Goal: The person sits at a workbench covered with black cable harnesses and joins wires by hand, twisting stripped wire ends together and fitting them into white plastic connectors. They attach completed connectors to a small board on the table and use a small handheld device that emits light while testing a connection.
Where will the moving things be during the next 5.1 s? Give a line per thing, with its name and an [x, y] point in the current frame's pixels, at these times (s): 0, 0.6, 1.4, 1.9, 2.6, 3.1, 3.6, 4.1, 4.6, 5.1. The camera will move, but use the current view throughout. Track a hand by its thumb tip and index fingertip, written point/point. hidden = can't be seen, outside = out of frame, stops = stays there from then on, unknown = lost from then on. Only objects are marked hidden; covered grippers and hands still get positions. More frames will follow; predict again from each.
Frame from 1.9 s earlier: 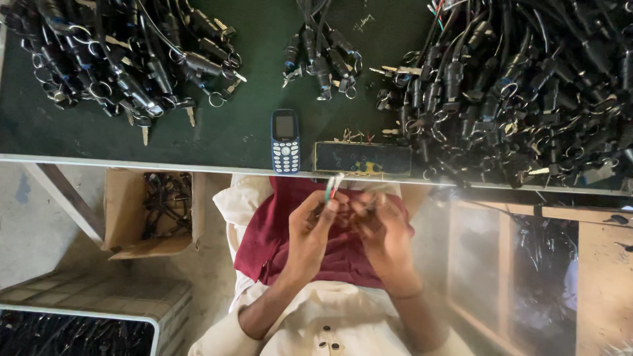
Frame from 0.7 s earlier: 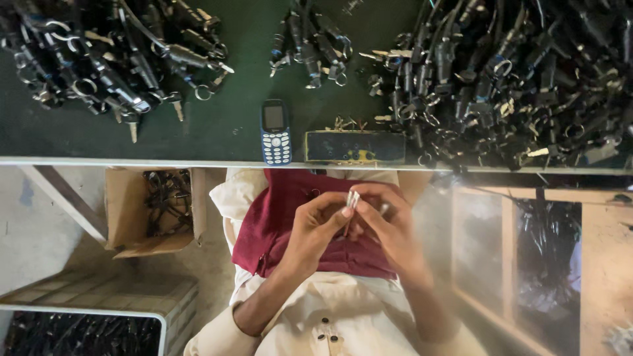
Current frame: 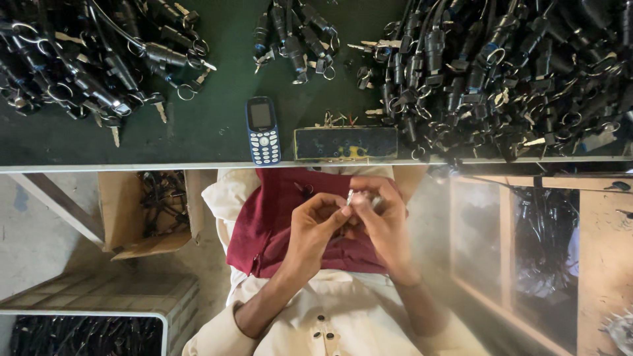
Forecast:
black key-switch cable harness: [348, 216] [349, 207] [347, 200] [345, 203] [342, 204] [340, 199] [339, 203] [339, 203] [336, 203] [345, 195]
left hand: [346, 208]/[347, 207] [351, 184]/[348, 186] [347, 176]/[344, 178] [345, 177]/[343, 180] [337, 178]/[335, 176] [336, 170]/[334, 167] [328, 176]/[327, 178] [328, 175]/[327, 176] [327, 171]/[322, 181] [346, 185]/[354, 194]
right hand: [357, 196]/[357, 186] [378, 190]/[373, 175] [364, 174]/[361, 190] [361, 179]/[356, 193] [350, 173]/[345, 178] [351, 174]/[346, 180] [350, 170]/[345, 179] [350, 171]/[348, 174] [345, 170]/[341, 172] [373, 189]/[376, 192]

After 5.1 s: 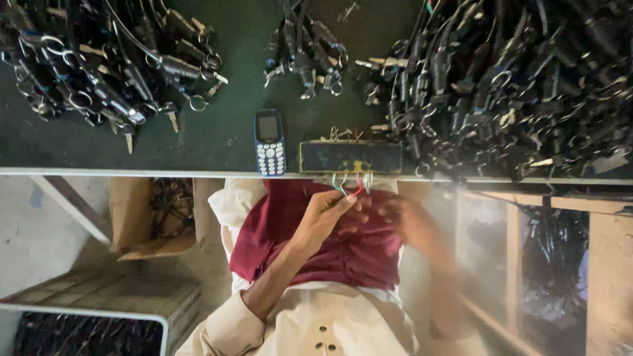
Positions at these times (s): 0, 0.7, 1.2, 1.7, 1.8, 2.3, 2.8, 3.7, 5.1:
black key-switch cable harness: [348, 208] [355, 219] [336, 223] [348, 232] [348, 231] [340, 234] [328, 262] [259, 36] hidden
left hand: [350, 198]/[357, 207] [339, 187]/[331, 185] [367, 247]/[364, 234] [374, 256]/[379, 223] [366, 253]/[374, 221] [357, 255]/[360, 222] [305, 329]/[321, 305] [224, 197]/[232, 183] [267, 256]/[257, 228]
right hand: [377, 203]/[380, 206] [384, 222]/[380, 206] [399, 252]/[383, 226] [422, 227]/[412, 207] [386, 229]/[385, 208] [365, 231]/[359, 217] [481, 209]/[473, 189] [342, 54]/[354, 69] outside

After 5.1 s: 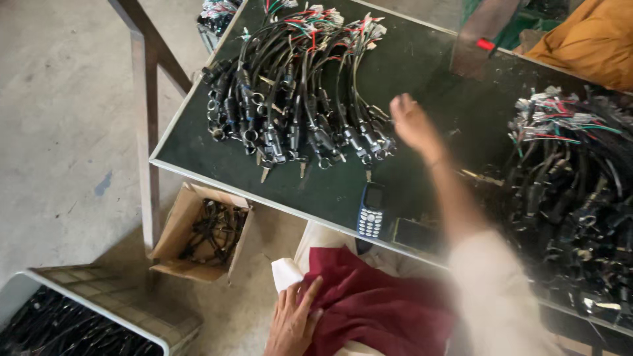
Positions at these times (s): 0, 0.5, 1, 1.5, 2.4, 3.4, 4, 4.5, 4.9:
small bunch of black cable harnesses: [354, 104] [339, 103] [344, 112] hidden hidden hidden hidden hidden hidden
maroon cloth: [371, 305] [371, 305] [353, 320] [358, 313] [363, 313] [354, 316] [370, 314] [380, 303] [380, 303]
black key-switch cable harness: hidden hidden hidden hidden hidden hidden hidden [561, 201] [611, 216]
left hand: [314, 311]/[316, 280] [303, 323]/[321, 294] [282, 305]/[277, 292] [300, 266]/[292, 248] [306, 271]/[308, 239] [260, 307]/[255, 309] [332, 295]/[345, 282] [368, 329]/[388, 311] [398, 302]/[408, 277]
right hand: [385, 101]/[387, 94] [323, 102]/[352, 78] [410, 311]/[405, 307] [443, 341]/[450, 331] [437, 320]/[439, 311] outside/[455, 352] [482, 309]/[481, 300] [581, 160]/[587, 167] [595, 264]/[563, 253]

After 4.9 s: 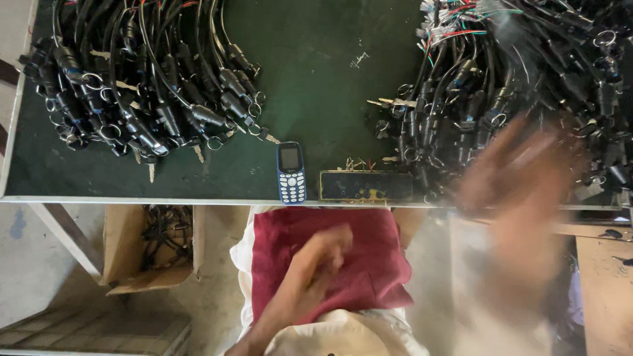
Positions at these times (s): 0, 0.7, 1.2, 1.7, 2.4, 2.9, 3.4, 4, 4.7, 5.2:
black key-switch cable harness: [519, 109] [340, 251] [349, 250] [346, 246] [349, 253] [347, 256] [345, 250] [348, 249] [362, 240] [364, 239]
left hand: [339, 260]/[343, 232] [333, 232]/[339, 233] [344, 242]/[343, 228] [343, 238]/[348, 235] [352, 244]/[354, 251] [348, 248]/[352, 254] [348, 246]/[348, 254] [349, 243]/[348, 252] [363, 221]/[358, 231] [367, 217]/[361, 231]
right hand: [511, 163]/[482, 160] [364, 222]/[354, 216] [366, 231]/[361, 227] [369, 231]/[360, 223] [360, 239]/[356, 242] [355, 245]/[352, 244] [357, 239]/[357, 243] [361, 235]/[356, 231] [393, 230]/[386, 233] [397, 226]/[388, 230]

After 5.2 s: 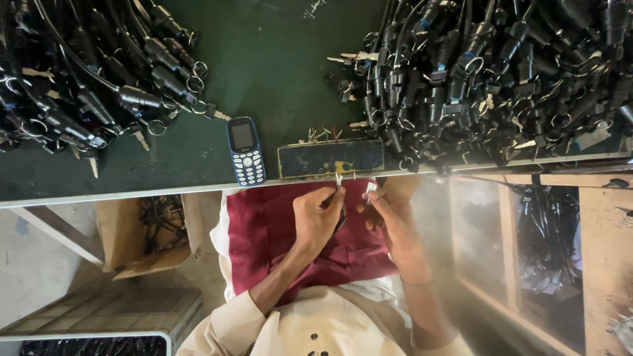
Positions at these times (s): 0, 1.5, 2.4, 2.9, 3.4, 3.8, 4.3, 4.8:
black key-switch cable harness: [341, 213] [340, 211] [328, 224] [327, 225] [327, 227] [326, 223] [318, 219] [314, 211]
left hand: [343, 190]/[339, 204] [339, 186]/[336, 192] [330, 187]/[323, 195] [320, 188]/[317, 199] [320, 190]/[316, 203] [322, 186]/[321, 196] [311, 198]/[305, 202] [340, 236]/[338, 216]
right hand: [375, 197]/[367, 200] [355, 180]/[351, 189] [347, 186]/[342, 182] [347, 185]/[342, 183] [347, 185]/[341, 184] [349, 212]/[339, 214] [334, 236]/[323, 223] [369, 240]/[360, 218]

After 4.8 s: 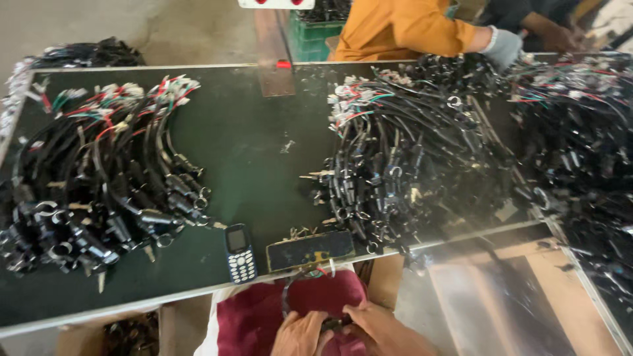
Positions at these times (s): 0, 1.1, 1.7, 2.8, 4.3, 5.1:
black key-switch cable harness: [302, 311] [310, 313] [303, 309] [309, 325] [188, 175] [188, 175]
black key-switch cable harness: hidden hidden hidden hidden [434, 103] [298, 298]
left hand: [331, 337]/[326, 313] [335, 332]/[329, 306] [333, 330]/[330, 299] [354, 342]/[350, 315] [316, 341]/[323, 328] [309, 283]/[320, 270]
right hand: [360, 336]/[346, 312] [350, 291]/[340, 285] [345, 294]/[342, 273] [360, 308]/[354, 278] [425, 104]/[430, 96] [314, 315]/[309, 303]

